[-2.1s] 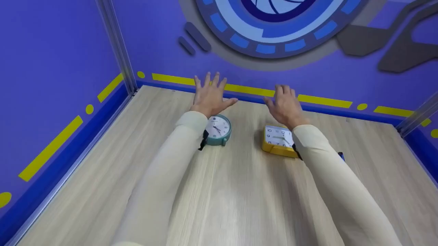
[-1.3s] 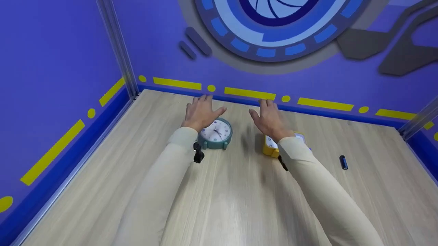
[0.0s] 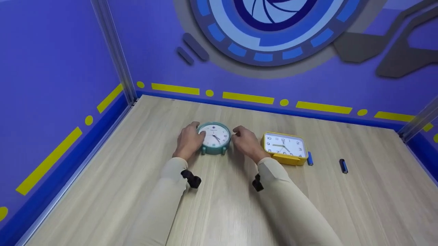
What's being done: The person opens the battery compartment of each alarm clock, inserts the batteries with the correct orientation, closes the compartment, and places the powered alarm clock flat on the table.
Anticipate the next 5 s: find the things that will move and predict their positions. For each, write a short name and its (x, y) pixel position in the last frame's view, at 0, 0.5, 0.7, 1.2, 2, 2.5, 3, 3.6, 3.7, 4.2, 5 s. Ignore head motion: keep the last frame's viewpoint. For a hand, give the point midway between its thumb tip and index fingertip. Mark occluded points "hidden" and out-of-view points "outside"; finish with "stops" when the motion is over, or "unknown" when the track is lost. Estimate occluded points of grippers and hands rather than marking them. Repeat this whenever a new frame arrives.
round teal alarm clock: (214, 137) (213, 137) (214, 138) (213, 139) (215, 141) (215, 140) (214, 139) (219, 134) (220, 134) (222, 134) (227, 135)
left hand: (205, 129) (202, 133) (202, 133) (203, 135) (205, 133) (204, 130) (208, 128) (215, 125) (216, 125) (219, 127) (218, 137)
right hand: (236, 136) (233, 137) (233, 137) (232, 140) (233, 143) (235, 142) (223, 136) (223, 133) (224, 133) (226, 132) (231, 132)

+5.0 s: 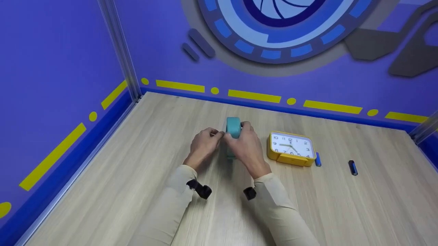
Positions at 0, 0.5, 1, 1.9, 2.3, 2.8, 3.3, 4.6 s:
round teal alarm clock: (233, 134) (233, 134) (233, 136) (233, 139) (233, 139) (230, 141) (228, 146) (225, 148)
left hand: (223, 135) (225, 138) (226, 141) (223, 142) (223, 141) (220, 142) (217, 144) (216, 146)
right hand: (237, 131) (238, 131) (244, 126) (246, 130) (246, 131) (245, 134) (244, 142) (242, 145)

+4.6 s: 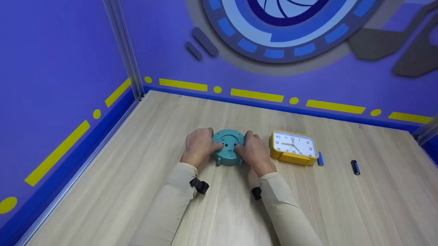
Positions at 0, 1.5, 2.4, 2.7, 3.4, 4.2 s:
round teal alarm clock: (228, 147) (238, 164) (254, 177) stops
teal battery cover: (228, 152) (238, 170) (255, 183) stops
left hand: (218, 145) (227, 161) (242, 173) (244, 175) stops
right hand: (244, 144) (254, 160) (272, 176) (275, 179) (266, 178) (260, 183)

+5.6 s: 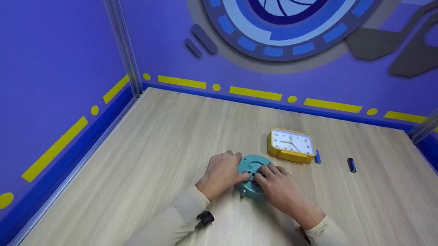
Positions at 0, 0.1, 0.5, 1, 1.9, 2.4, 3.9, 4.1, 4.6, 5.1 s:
teal battery cover: (254, 181) (254, 181) (253, 180) (253, 179) (256, 176) (271, 172) (289, 183) stops
right hand: (262, 187) (261, 186) (261, 182) (260, 183) (260, 181) (273, 174) (294, 187) stops

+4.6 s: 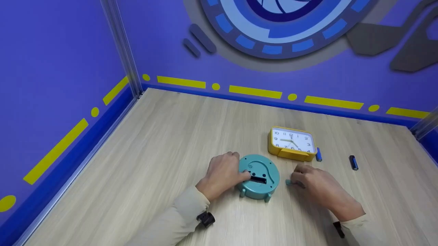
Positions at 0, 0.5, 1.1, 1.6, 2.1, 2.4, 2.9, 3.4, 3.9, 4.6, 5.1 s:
right hand: (295, 186) (294, 186) (311, 165) (321, 153) (325, 150) (324, 153) (323, 157) (326, 160) (326, 161) (333, 158) (325, 157)

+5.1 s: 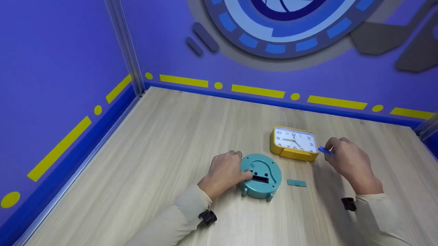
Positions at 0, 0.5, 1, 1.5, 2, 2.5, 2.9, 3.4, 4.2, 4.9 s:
blue AA battery: (326, 152) (306, 155) (282, 166) (264, 175) (259, 178) stops
right hand: (328, 157) (308, 158) (284, 169) (267, 179) (262, 180) (260, 180) (259, 180) (260, 180) (276, 177) (276, 177)

